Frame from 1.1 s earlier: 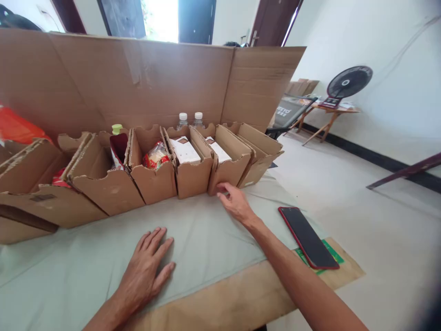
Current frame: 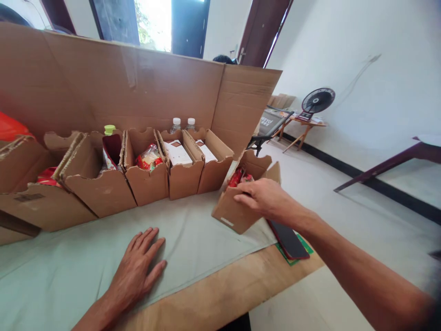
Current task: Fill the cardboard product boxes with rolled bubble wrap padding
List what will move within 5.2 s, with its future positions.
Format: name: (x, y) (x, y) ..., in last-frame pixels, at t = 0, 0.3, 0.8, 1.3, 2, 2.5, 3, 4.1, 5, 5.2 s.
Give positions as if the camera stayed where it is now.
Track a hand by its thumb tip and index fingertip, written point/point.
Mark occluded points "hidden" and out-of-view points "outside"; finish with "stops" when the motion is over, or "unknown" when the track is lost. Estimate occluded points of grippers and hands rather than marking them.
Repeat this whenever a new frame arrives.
cardboard box with red and pink snack packets: (245, 193) (235, 197) (241, 194) (256, 181) (211, 191) stops
bubble wrap strip: hidden hidden hidden hidden hidden hidden outside (148, 250) stops
right hand: (237, 194)/(233, 198) (251, 169)/(243, 170) (278, 183)/(263, 184) (286, 191)/(277, 185) (188, 235)/(185, 227) unknown

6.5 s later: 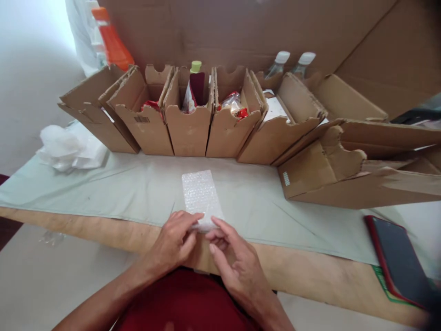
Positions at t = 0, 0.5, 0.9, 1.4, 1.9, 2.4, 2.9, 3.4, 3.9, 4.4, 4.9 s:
cardboard box with red and pink snack packets: (358, 167) (358, 167) (358, 167) (358, 167) (358, 167) (358, 167) (358, 167) (358, 167) (358, 167) outside (287, 180)
bubble wrap strip: (202, 200) (196, 198) (196, 207) (197, 212) (199, 215) (254, 228) outside (426, 164) (395, 175) stops
left hand: (191, 231)/(205, 219) (188, 219)/(191, 200) (184, 215)/(189, 206) (185, 219)/(192, 210) (183, 209)/(186, 197) (229, 219)/(230, 213) (240, 212)/(247, 212) (242, 215)/(250, 211) (242, 216)/(250, 207) (352, 208)/(322, 159) (220, 203)/(214, 201)
right hand: (219, 245)/(212, 220) (213, 218)/(201, 216) (215, 215)/(207, 210) (211, 221)/(206, 213) (207, 214)/(206, 210) (274, 226)/(269, 219) outside unknown

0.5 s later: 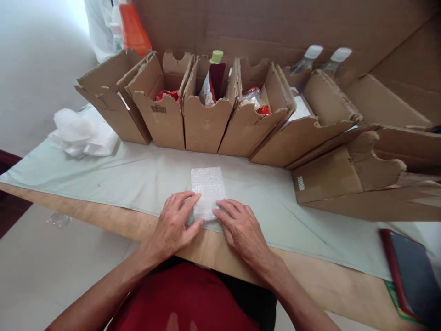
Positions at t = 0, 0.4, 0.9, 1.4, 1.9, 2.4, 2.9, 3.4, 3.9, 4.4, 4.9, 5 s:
cardboard box with red and pink snack packets: (369, 177) (369, 177) (369, 177) (369, 177) (369, 177) (369, 177) (369, 177) (369, 177) outside (312, 184) (279, 194) (277, 186)
bubble wrap strip: (208, 195) (208, 204) (209, 209) (209, 212) (272, 231) outside outside (438, 190) stops
left hand: (198, 214)/(203, 197) (194, 210)/(200, 202) (195, 214)/(203, 206) (193, 205)/(196, 193) (244, 220)/(244, 214) (251, 212)/(258, 213) (253, 216)/(262, 212) (253, 217)/(263, 209) (376, 220)/(347, 165) (236, 202)/(228, 200) (210, 223)/(204, 204) (213, 217)/(204, 197)
right hand: (223, 216)/(211, 213) (228, 214)/(220, 208) (223, 219)/(217, 211) (216, 211)/(215, 207) (293, 231)/(288, 224) outside unknown

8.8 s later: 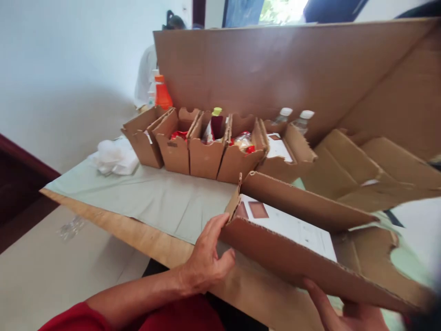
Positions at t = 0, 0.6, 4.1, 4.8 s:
cardboard box with white carton: (314, 244) (271, 198) (259, 201) (274, 192)
bubble wrap strip: hidden hidden (146, 218) (220, 202)
left hand: (229, 249)/(235, 217) (212, 219)/(210, 189) (144, 213)/(153, 207) (215, 200)/(218, 189)
right hand: (301, 268)/(314, 267) (265, 239)/(274, 238) (237, 260)/(226, 251) (285, 222)/(287, 221)

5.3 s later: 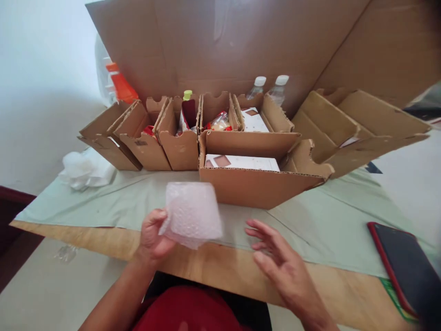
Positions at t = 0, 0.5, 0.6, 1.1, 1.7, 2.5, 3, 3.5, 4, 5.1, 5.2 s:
cardboard box with white carton: (258, 171) (258, 171) (258, 171) (258, 171) (258, 171) (258, 171) (258, 171) (252, 170) (247, 167) stops
bubble wrap strip: (192, 214) (212, 232) (213, 229) (203, 223) (197, 233) (204, 233) (221, 230) (232, 233) (232, 233) (222, 246) (212, 248)
left hand: (168, 213)/(176, 208) (164, 238)/(176, 236) (160, 240)/(172, 228) (192, 237)/(179, 205) (164, 234)/(161, 211) (161, 230)/(161, 211) (165, 218)/(166, 200) (210, 199)/(208, 175) (198, 203)/(193, 179) (164, 219)/(165, 220) (156, 209)/(156, 209)
right hand: (260, 243)/(255, 220) (249, 240)/(236, 233) (260, 242)/(243, 227) (211, 247)/(197, 229) (224, 237)/(222, 232) (240, 234)/(262, 210) (284, 238)/(300, 226) (264, 196)/(272, 188) (283, 207)/(289, 192) (276, 238)/(277, 238) (268, 258)/(267, 250)

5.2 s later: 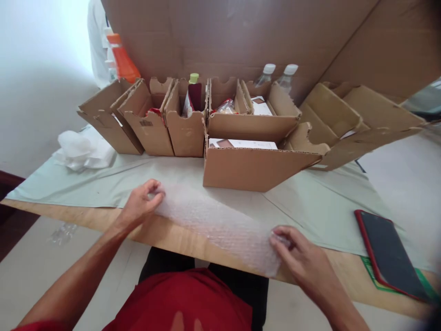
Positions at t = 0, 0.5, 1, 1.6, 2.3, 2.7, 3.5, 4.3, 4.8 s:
bubble wrap strip: (217, 227) (181, 226) (180, 200) (176, 202) (171, 207) (168, 204) (184, 210) (200, 231) (310, 138)
left hand: (161, 191)/(161, 191) (181, 177)/(188, 166) (163, 225)/(168, 206) (166, 236)/(170, 216) (163, 232)/(169, 218) (164, 226)/(165, 210) (163, 228)/(166, 218) (193, 236)/(198, 221) (195, 214)/(202, 212)
right hand: (268, 238)/(266, 232) (191, 277)/(184, 263) (202, 234)/(203, 214) (193, 232)/(183, 229) (187, 229)/(181, 222) (186, 222)/(179, 219) (196, 220)/(192, 215) (221, 232)/(217, 229) (327, 125)/(326, 123)

